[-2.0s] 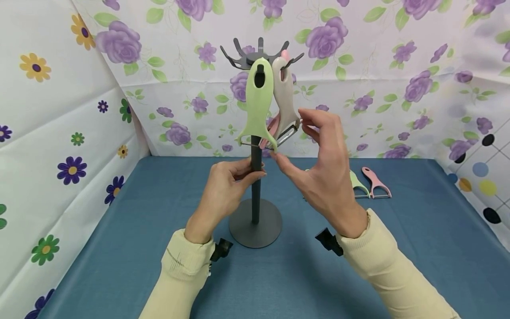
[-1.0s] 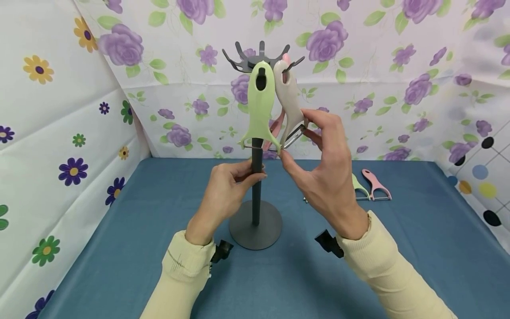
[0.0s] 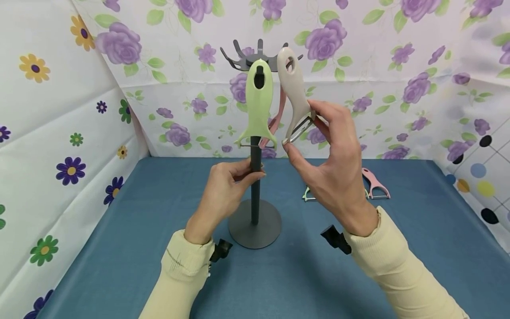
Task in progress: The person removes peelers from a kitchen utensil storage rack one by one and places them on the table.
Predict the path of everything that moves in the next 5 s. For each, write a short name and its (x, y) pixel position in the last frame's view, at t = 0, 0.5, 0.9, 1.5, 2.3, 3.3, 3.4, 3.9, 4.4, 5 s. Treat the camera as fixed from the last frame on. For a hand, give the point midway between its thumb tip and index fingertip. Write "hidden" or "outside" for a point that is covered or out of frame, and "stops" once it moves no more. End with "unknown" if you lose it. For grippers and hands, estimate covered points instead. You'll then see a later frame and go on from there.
beige peeler: (296, 93) (306, 88) (317, 95) (320, 110) (329, 124) (335, 145) (335, 147) (333, 159) (332, 167) (328, 176)
right hand: (292, 126) (299, 123) (308, 128) (314, 139) (320, 153) (328, 171) (328, 173) (327, 182) (326, 189) (323, 196)

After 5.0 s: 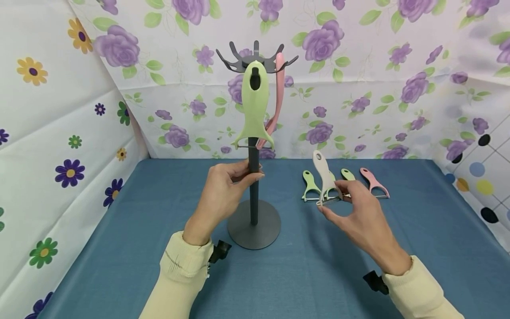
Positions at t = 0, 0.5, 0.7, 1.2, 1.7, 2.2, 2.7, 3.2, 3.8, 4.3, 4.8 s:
beige peeler: (326, 176) (321, 186) (320, 188) (316, 196) (313, 205) (316, 212) (317, 216) (317, 219) (317, 219) (316, 219) (313, 224)
right hand: (321, 196) (318, 203) (318, 206) (313, 214) (311, 220) (313, 226) (314, 230) (314, 235) (314, 238) (315, 239) (314, 230)

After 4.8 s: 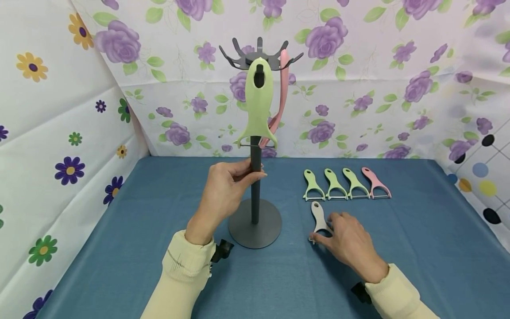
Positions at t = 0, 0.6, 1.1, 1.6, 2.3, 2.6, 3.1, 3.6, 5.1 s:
light green peeler: (259, 104) (259, 104) (259, 104) (259, 104) (259, 104) (259, 104) (259, 104) (259, 104) (271, 103)
right hand: (315, 229) (312, 207) (313, 192) (310, 178) (307, 166) (303, 160) (293, 151) (281, 144) (261, 133)

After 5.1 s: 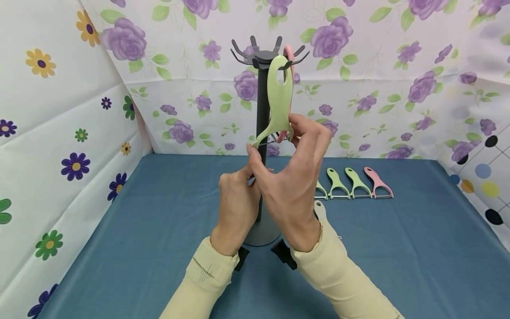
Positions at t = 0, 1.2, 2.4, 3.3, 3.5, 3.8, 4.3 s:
light green peeler: (280, 102) (286, 106) (294, 98) (320, 106) (326, 110) (335, 116) (346, 127)
right hand: (267, 131) (278, 136) (285, 132) (306, 139) (312, 143) (321, 146) (333, 153)

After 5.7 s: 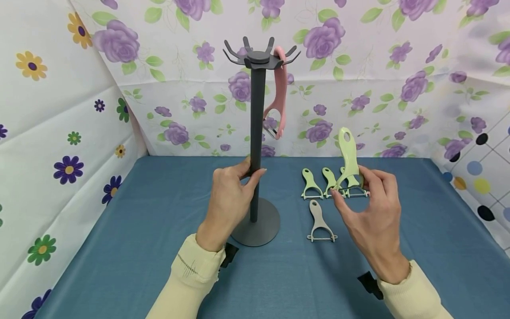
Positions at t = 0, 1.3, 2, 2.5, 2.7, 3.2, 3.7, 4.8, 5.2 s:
light green peeler: (350, 159) (349, 179) (349, 192) (348, 203) (346, 207) (347, 210) (347, 215) stops
right hand: (340, 180) (342, 198) (343, 209) (342, 218) (342, 220) (342, 223) (343, 227) stops

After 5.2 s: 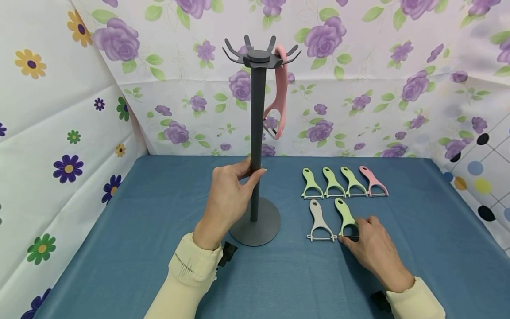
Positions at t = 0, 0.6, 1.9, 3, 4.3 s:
right hand: (342, 229) (342, 229) (340, 206) (331, 195) (325, 185)

